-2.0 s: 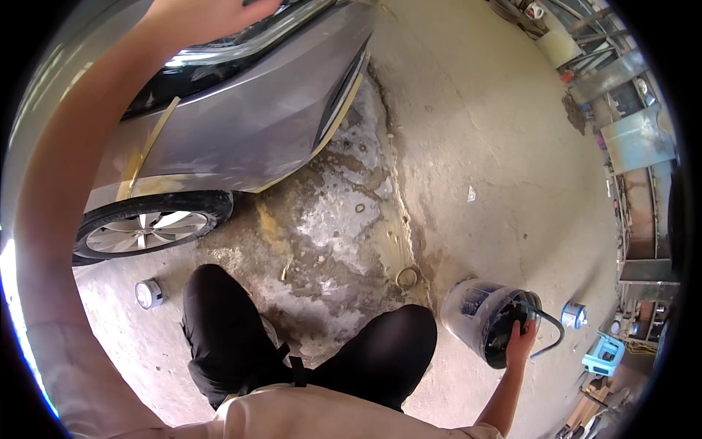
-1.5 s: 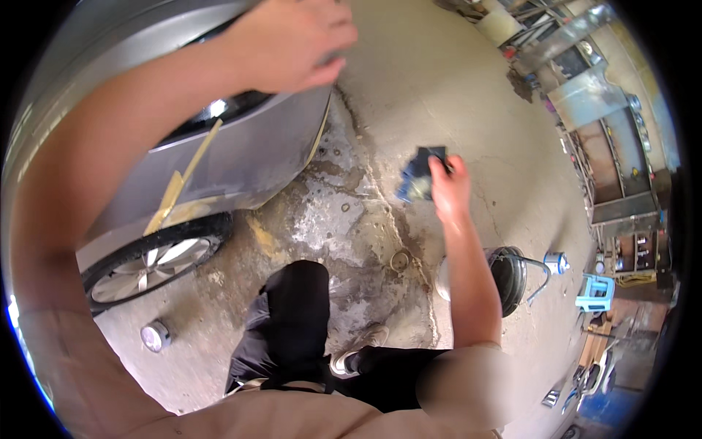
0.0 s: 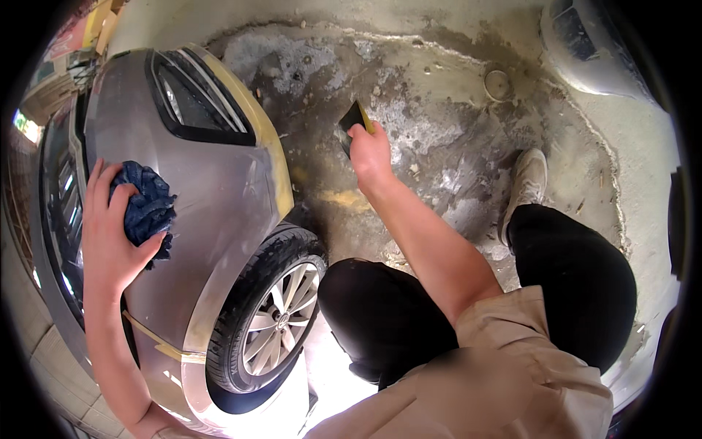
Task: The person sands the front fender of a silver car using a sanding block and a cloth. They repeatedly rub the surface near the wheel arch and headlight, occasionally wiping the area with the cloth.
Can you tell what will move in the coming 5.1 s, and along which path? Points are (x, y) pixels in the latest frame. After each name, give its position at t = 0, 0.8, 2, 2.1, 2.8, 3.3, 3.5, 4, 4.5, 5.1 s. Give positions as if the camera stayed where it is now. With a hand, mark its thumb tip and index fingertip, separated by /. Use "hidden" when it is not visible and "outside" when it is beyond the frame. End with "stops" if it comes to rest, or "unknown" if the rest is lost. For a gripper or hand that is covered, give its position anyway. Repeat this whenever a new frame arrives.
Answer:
dark blue cloth: (147, 206) (172, 202) (176, 192) (174, 192) (175, 193) (174, 191) (176, 192) (177, 193) (162, 184) (167, 176)
black and yellow sanding block: (355, 120) (240, 191) (248, 158) (236, 178) (236, 178) (238, 175) (237, 171) (263, 173) (254, 109) (274, 138)
left hand: (142, 230)/(130, 193) (157, 221)/(153, 187) (161, 220)/(155, 184) (162, 219)/(155, 184) (162, 212)/(155, 178) (160, 213)/(154, 178) (162, 210)/(156, 177) (161, 218)/(155, 180) (158, 200)/(135, 175) (159, 193)/(135, 180)
right hand: (352, 126)/(354, 128) (235, 196)/(256, 163) (239, 177)/(258, 141) (233, 193)/(250, 154) (240, 182)/(253, 154) (241, 169)/(258, 139) (238, 183)/(257, 146) (254, 171)/(269, 140) (249, 118)/(253, 109) (260, 148)/(262, 126)

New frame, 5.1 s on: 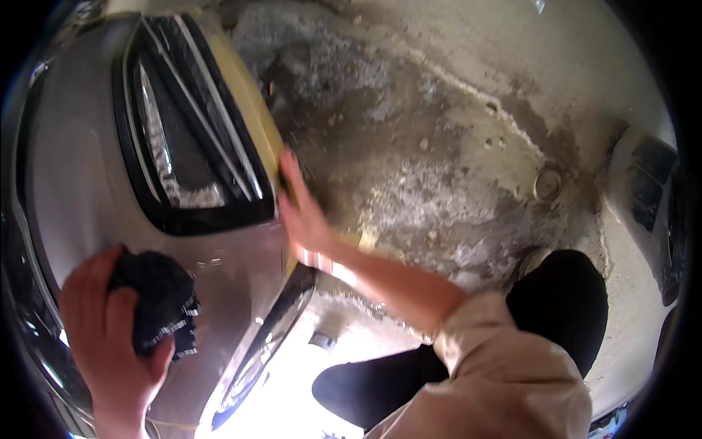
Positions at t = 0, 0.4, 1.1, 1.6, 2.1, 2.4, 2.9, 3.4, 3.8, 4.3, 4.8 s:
dark blue cloth: (160, 299) (113, 277) (131, 258) (121, 255) (112, 245) (111, 261) (118, 258) (109, 255) (105, 253) (104, 251) (118, 250)
black and yellow sanding block: (285, 182) (282, 195) (282, 123) (280, 193) (271, 195) (269, 192) (276, 204) (264, 125) (267, 136) (269, 143) (282, 239)
left hand: (160, 332)/(118, 309) (109, 301)/(99, 253) (124, 273)/(109, 243) (118, 244)/(99, 241) (110, 235)/(93, 230) (110, 255)/(91, 244) (120, 258)/(99, 244) (115, 252)/(95, 237) (110, 250)/(94, 234) (109, 249)/(92, 234) (120, 248)/(100, 232)
right hand: (267, 196)/(270, 159) (266, 195)/(275, 154) (267, 148)/(272, 123) (268, 192)/(277, 152) (261, 188)/(268, 148) (258, 190)/(265, 148) (266, 195)/(273, 153) (257, 155)/(264, 121) (262, 162)/(269, 128) (263, 171)/(268, 140) (270, 227)/(283, 186)

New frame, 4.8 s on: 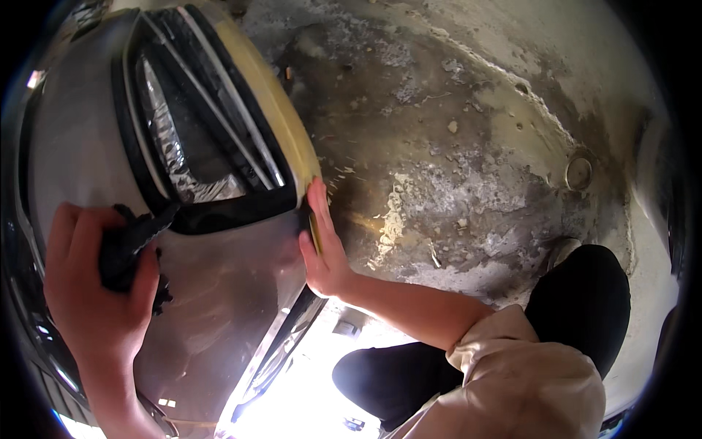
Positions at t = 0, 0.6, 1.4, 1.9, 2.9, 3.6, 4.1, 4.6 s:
dark blue cloth: (129, 248) (114, 248) (127, 249) (147, 240) (210, 303) (217, 302) (218, 316) (217, 310)
black and yellow sanding block: (311, 227) (276, 88) (278, 72) (309, 85) (326, 189) (328, 163) (326, 180) (330, 196)
left hand: (132, 244)/(109, 229) (126, 241)/(108, 224) (134, 253)/(109, 235) (119, 262)/(114, 220) (186, 286)/(178, 286) (195, 285)/(188, 294) (191, 294)/(188, 295) (188, 292)/(184, 299)
right hand: (299, 215)/(312, 171) (278, 119)/(284, 88) (271, 86)/(274, 80) (300, 91)/(307, 76) (304, 187)/(331, 173) (308, 172)/(326, 167) (301, 173)/(314, 169) (300, 184)/(313, 182)

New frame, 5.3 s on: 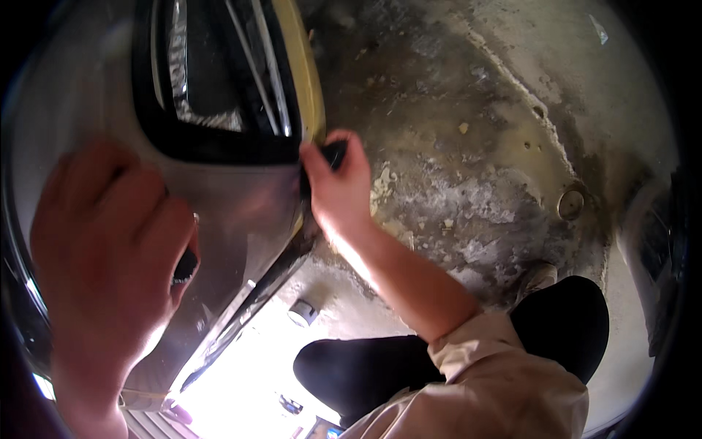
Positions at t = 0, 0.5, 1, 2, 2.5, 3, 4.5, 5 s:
dark blue cloth: (184, 266) (185, 250) (202, 243) (149, 198) (153, 195) (165, 182) (254, 298) (246, 302)
black and yellow sanding block: (331, 155) (372, 136) (390, 137) (394, 171) (333, 170) (353, 160) (327, 288) (382, 273)
left hand: (162, 222)/(156, 233) (163, 215)/(152, 235) (174, 219)/(170, 230) (126, 199)/(126, 202) (127, 199)/(127, 203) (125, 191)/(124, 196) (273, 286)/(265, 291) (284, 278)/(270, 279)
right hand: (309, 137)/(326, 138) (386, 111)/(382, 112) (377, 148)/(368, 124) (393, 162)/(391, 135) (334, 167)/(346, 132) (337, 166)/(369, 130) (323, 280)/(333, 267) (378, 270)/(360, 209)

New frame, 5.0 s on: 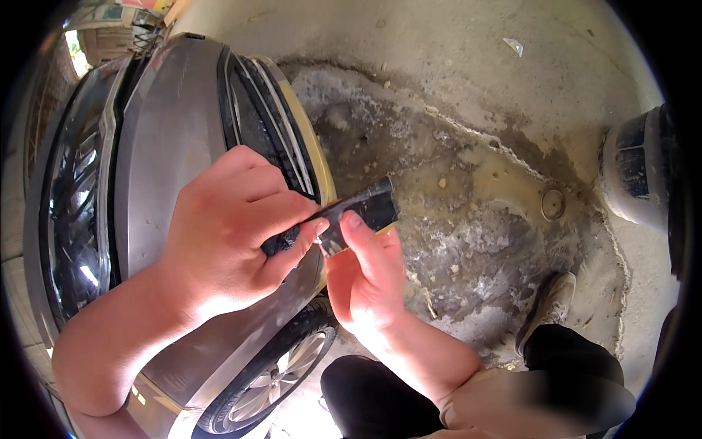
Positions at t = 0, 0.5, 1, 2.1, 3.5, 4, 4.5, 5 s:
dark blue cloth: (280, 241) (271, 237) (269, 239) (271, 251) (243, 232) (257, 222) (255, 229) (245, 224)
black and yellow sanding block: (358, 215) (343, 203) (340, 210) (339, 199) (328, 220) (342, 188) (339, 211) (333, 189)
left hand: (303, 227)/(296, 216) (259, 240)/(251, 229) (252, 246)/(248, 231) (246, 243)/(248, 234) (210, 240)/(195, 228) (225, 236)/(208, 223) (216, 241)/(205, 227) (212, 235)/(205, 222)
right hand: (354, 212)/(340, 187) (336, 202)/(342, 206) (328, 208)/(335, 211) (322, 202)/(330, 208) (307, 213)/(313, 220) (319, 193)/(324, 200) (315, 203)/(322, 211) (319, 192)/(323, 200)

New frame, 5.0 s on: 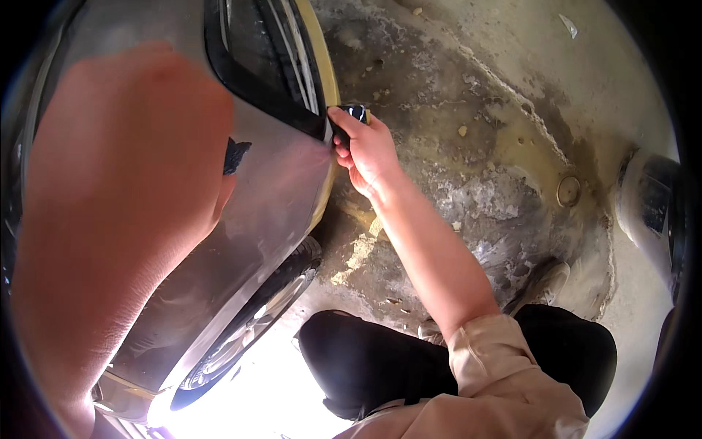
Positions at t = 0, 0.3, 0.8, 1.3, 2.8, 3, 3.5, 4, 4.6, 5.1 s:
dark blue cloth: (235, 155) (207, 172) (222, 167) (231, 157) (229, 164) (233, 168) (213, 159) (221, 148) (231, 144) (239, 143)
black and yellow sanding block: (350, 117) (331, 130) (340, 144) (355, 132) (355, 107) (357, 125) (361, 148) (388, 164) (402, 153) (400, 147)
left hand: (185, 170)/(174, 152) (203, 155)/(193, 138) (174, 177)/(164, 161) (192, 161)/(185, 141) (193, 170)/(186, 148) (189, 174)/(182, 154) (177, 168)/(170, 146) (180, 158)/(174, 138) (193, 152)/(187, 130) (199, 158)/(187, 139)
right hand: (332, 118)/(334, 128) (340, 124)/(344, 136) (317, 134)/(321, 144) (336, 130)/(338, 140) (336, 108)/(340, 117) (335, 113)/(339, 121) (342, 143)/(339, 109) (362, 161)/(363, 162) (389, 142)/(397, 139) (388, 146)/(398, 124)

